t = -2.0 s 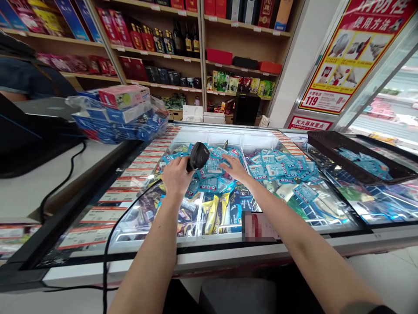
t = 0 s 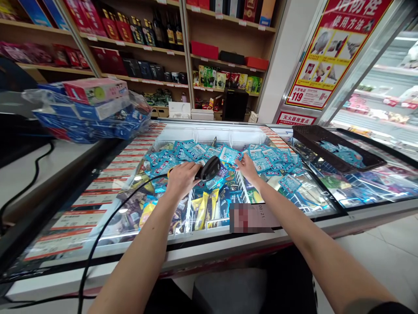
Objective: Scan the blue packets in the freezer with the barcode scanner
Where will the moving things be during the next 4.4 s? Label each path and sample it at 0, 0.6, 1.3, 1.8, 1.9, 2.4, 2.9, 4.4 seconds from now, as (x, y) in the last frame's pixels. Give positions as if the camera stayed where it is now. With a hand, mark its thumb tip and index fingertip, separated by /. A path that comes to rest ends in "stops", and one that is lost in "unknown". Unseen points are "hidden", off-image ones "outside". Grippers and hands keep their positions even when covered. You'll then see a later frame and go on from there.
black corded barcode scanner: (209, 169) (210, 170) (210, 169) (208, 168) (208, 168) (203, 165) (198, 162) (207, 168)
small blue packet: (229, 155) (229, 156) (240, 153) (257, 153) (257, 153) (255, 154) hidden hidden
small blue packet: hidden hidden hidden hidden hidden (218, 169) (220, 167) (229, 159)
left hand: (200, 178)/(202, 169) (201, 179)/(203, 169) (201, 178)/(203, 169) (199, 177)/(201, 167) (199, 177)/(201, 167) (195, 174)/(195, 165) (192, 171)/(191, 164) (199, 177)/(200, 168)
right hand: (235, 160)/(237, 160) (235, 160)/(237, 160) (247, 156)/(250, 150) (255, 156)/(256, 152) (255, 155)/(254, 152) (236, 159)/(234, 154) (220, 166)/(218, 162) (233, 167)/(233, 152)

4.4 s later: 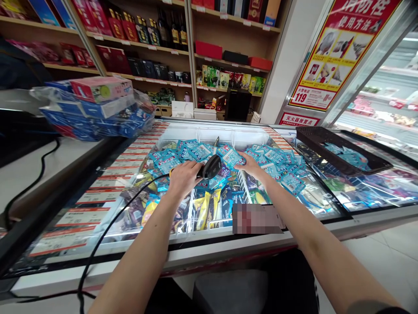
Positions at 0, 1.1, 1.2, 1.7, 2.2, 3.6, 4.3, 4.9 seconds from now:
black corded barcode scanner: (210, 167) (212, 170) (213, 170) (213, 169) (213, 168) (201, 162) (184, 154) (191, 158)
left hand: (202, 176)/(203, 168) (204, 178)/(206, 169) (204, 178)/(206, 169) (204, 178)/(206, 169) (204, 178)/(205, 169) (194, 171)/(193, 163) (182, 166)/(177, 160) (187, 169)/(184, 162)
right hand: (236, 167)/(236, 152) (239, 160)/(240, 153) (239, 161)/(240, 153) (239, 161)/(240, 153) (239, 161)/(240, 153) (244, 170)/(241, 165) (226, 169)/(219, 162) (222, 171)/(219, 167)

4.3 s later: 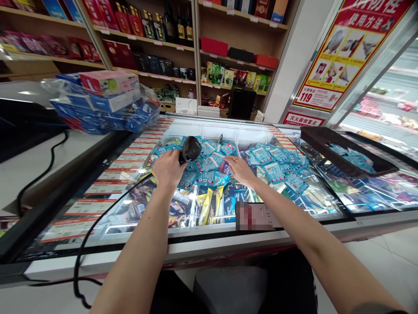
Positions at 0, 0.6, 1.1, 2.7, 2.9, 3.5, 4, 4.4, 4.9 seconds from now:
black corded barcode scanner: (189, 150) (196, 154) (204, 157) (222, 166) (222, 162) (223, 162) (222, 164) (221, 164) (216, 161)
small blue packet: (217, 160) (220, 164) (231, 164) hidden (241, 154) (242, 155) (241, 154) (245, 152) (249, 150)
left hand: (187, 161)/(182, 155) (191, 164)/(189, 157) (197, 166)/(195, 159) (214, 173)/(215, 165) (215, 170)/(215, 163) (215, 171)/(216, 163) (213, 173)/(214, 165) (211, 172)/(213, 165) (208, 171)/(208, 162)
right hand: (230, 166)/(223, 159) (226, 168)/(223, 164) (226, 171)/(236, 159) unknown

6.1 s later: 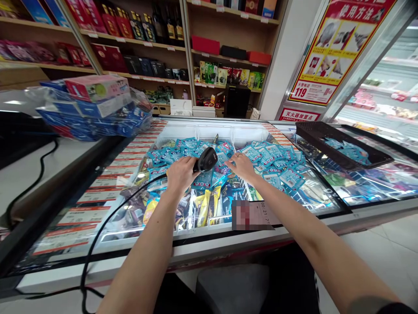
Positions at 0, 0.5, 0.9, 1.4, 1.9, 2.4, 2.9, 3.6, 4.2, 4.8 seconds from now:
black corded barcode scanner: (206, 160) (208, 162) (210, 163) (213, 164) (213, 165) (214, 165) (214, 164) (205, 160) (197, 157) (187, 158)
small blue packet: (225, 166) (231, 159) (233, 156) (233, 155) (233, 155) (233, 154) (233, 154) (253, 149) hidden hidden
left hand: (199, 170)/(197, 163) (201, 171)/(200, 164) (203, 172)/(202, 164) (204, 173)/(205, 166) (205, 173)/(206, 165) (206, 174)/(207, 166) (206, 173)/(206, 165) (198, 170)/(197, 162) (190, 167)/(189, 159) (183, 169)/(179, 161)
right hand: (225, 162)/(229, 163) (230, 165)/(236, 155) (239, 160)/(240, 152) (239, 159)/(241, 152) (239, 159)/(241, 152) (239, 159)/(241, 152) (239, 159)/(241, 152) (259, 154)/(261, 145) (244, 163)/(244, 156) (202, 184)/(213, 168)

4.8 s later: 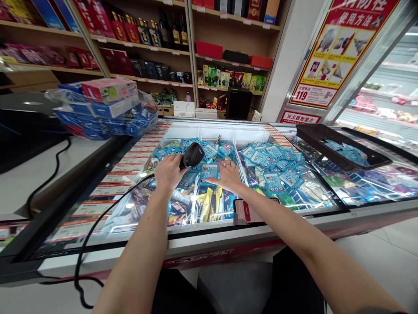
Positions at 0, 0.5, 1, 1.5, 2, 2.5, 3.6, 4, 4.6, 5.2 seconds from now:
black corded barcode scanner: (191, 156) (203, 161) (218, 165) (225, 160) (226, 164) (227, 164) (218, 161) (213, 159) (204, 154) (202, 153)
small blue packet: (210, 172) (228, 163) (245, 155) (244, 155) (244, 155) (244, 155) (245, 156) (255, 156) hidden hidden
left hand: (188, 167)/(184, 159) (197, 171)/(197, 163) (209, 173)/(210, 165) (218, 169)/(218, 161) (217, 172)/(218, 164) (218, 172)/(219, 165) (209, 170)/(210, 162) (206, 167)/(205, 161) (199, 164)/(196, 157) (198, 163)/(195, 157)

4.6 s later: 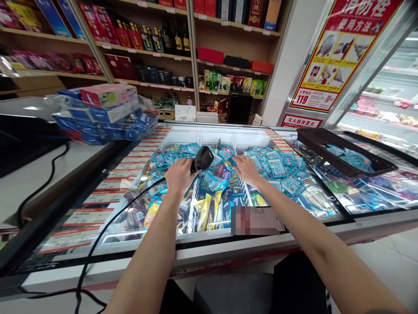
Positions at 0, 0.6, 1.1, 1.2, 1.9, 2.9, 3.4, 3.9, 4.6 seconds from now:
black corded barcode scanner: (202, 160) (201, 159) (207, 162) (209, 163) (210, 165) (215, 168) (215, 169) (214, 168) (201, 163)
small blue packet: (219, 163) (220, 164) (229, 165) (231, 164) (236, 161) (238, 159) (238, 158) (240, 154) (273, 159)
left hand: (197, 170)/(194, 164) (196, 169)/(193, 163) (201, 172)/(199, 165) (203, 173)/(200, 166) (204, 174)/(202, 167) (207, 177)/(207, 169) (207, 178)/(207, 169) (206, 177)/(206, 169) (196, 172)/(194, 165)
right hand: (235, 167)/(231, 158) (223, 170)/(225, 168) (233, 169)/(237, 163) (237, 168)/(239, 163) (239, 166)/(242, 156) unknown

